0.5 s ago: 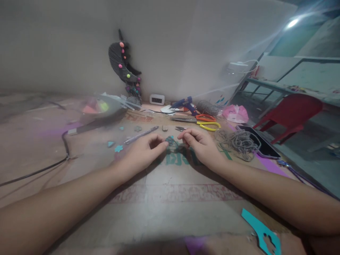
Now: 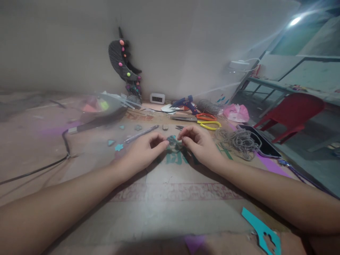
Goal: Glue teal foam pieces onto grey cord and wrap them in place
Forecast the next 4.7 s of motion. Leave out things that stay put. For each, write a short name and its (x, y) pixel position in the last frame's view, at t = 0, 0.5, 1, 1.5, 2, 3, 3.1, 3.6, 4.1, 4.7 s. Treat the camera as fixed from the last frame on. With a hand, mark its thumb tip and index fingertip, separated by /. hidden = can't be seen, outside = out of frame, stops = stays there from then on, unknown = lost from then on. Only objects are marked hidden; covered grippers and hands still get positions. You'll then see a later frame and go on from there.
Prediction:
blue hot glue gun: (185, 102) (185, 102) (185, 102) (185, 102) (185, 102) (185, 102) (185, 102) (185, 102) (189, 99) (206, 127)
left hand: (169, 142)/(165, 148) (168, 142)/(165, 147) (169, 142)/(165, 147) (172, 144)/(171, 142) (168, 142)/(166, 145) stops
right hand: (183, 139)/(181, 136) (182, 135)/(181, 141) (179, 137)/(176, 143) (175, 143)/(175, 147) (177, 141)/(177, 146) (196, 122)/(191, 124) (195, 122)/(194, 125) (190, 111)/(191, 103) (186, 106)/(188, 107) (194, 135)/(191, 136)

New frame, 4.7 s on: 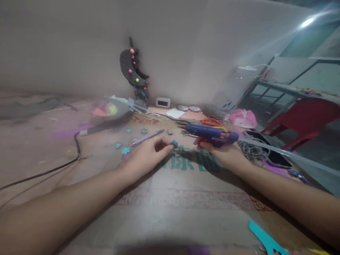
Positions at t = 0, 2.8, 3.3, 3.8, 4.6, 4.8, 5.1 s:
blue hot glue gun: (212, 135) (208, 152) stops
right hand: (199, 141)/(197, 142) (194, 157)/(200, 155) (195, 155)/(202, 155) (197, 154)/(203, 155) stops

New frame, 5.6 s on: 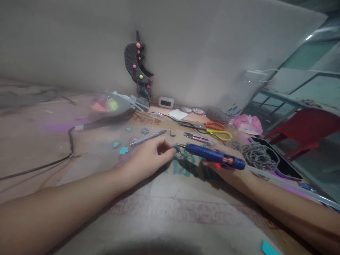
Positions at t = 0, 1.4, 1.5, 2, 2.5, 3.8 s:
blue hot glue gun: (215, 157) (233, 111) (221, 106) (193, 108) stops
grey cord: (183, 156) (192, 150) (192, 150) (191, 153) (191, 154) (182, 154)
right hand: (201, 158)/(207, 161) (219, 120)/(215, 125) (211, 115)/(211, 119) (190, 111)/(192, 114) (197, 122)/(199, 120) (179, 155)/(179, 152)

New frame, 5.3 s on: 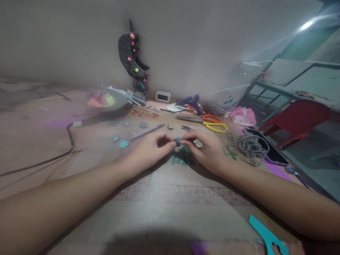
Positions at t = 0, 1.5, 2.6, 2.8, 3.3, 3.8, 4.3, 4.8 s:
grey cord: (181, 147) (182, 148) (181, 142) (181, 142) (180, 142) (180, 142) (180, 142) (187, 135)
left hand: (176, 143)/(174, 146) (176, 141)/(175, 145) (177, 140)/(175, 145) (177, 141)/(174, 146) (176, 144)/(180, 141) (175, 142)/(175, 144) (177, 141)/(174, 138) (174, 139)/(171, 142)
right hand: (181, 140)/(182, 143) (182, 139)/(182, 138) (177, 140)/(178, 142) (176, 141)/(180, 142) (176, 141)/(177, 144) (174, 145)/(175, 148) (177, 140)/(179, 145) (198, 121)/(192, 123)

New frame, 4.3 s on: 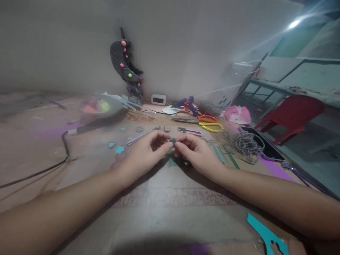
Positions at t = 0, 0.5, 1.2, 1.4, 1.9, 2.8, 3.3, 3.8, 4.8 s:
cord-wrapped teal foam piece: (173, 142) (172, 141) (169, 139) (169, 139) (170, 137) (172, 141) (173, 143) (175, 145) (175, 149)
grey cord: (176, 145) (182, 138) (182, 134) (184, 139) (179, 142) (185, 144) (177, 147) (176, 149) (177, 154)
left hand: (172, 143)/(170, 140) (169, 142)/(167, 145) (167, 138)/(164, 143) (167, 139)/(164, 144) (170, 135)/(165, 140) (169, 140)/(165, 144) (169, 143)/(168, 145) (174, 145)/(173, 148) (174, 147)/(172, 151)
right hand: (172, 143)/(175, 147) (192, 123)/(187, 125) (229, 98)/(240, 86) (212, 113)/(214, 111) (184, 136)/(184, 137) (272, 68)/(275, 60) (173, 145)/(169, 143) (174, 147)/(175, 150) (176, 145)/(178, 151)

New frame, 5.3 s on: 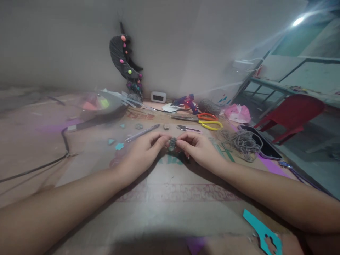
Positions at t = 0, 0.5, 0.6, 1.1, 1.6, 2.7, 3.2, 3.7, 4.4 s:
blue hot glue gun: (185, 101) (185, 101) (185, 101) (185, 101) (185, 101) (185, 101) (185, 99) (198, 88) (204, 136)
grey cord: (175, 147) (176, 145) (176, 145) (176, 146) (184, 142) (184, 139) (183, 142) (182, 141) (180, 145)
left hand: (170, 138)/(172, 142) (171, 140)/(168, 148) (171, 139)/(168, 147) (172, 142)/(170, 146) (169, 140)/(166, 145) (169, 141)/(166, 146) stops
right hand: (175, 142)/(176, 146) (175, 139)/(175, 145) (174, 142)/(173, 143) (175, 141)/(175, 141) (203, 111)/(199, 107) (194, 101)/(196, 100) (186, 108)/(188, 104) (193, 98)/(195, 101) (199, 146)/(200, 150)

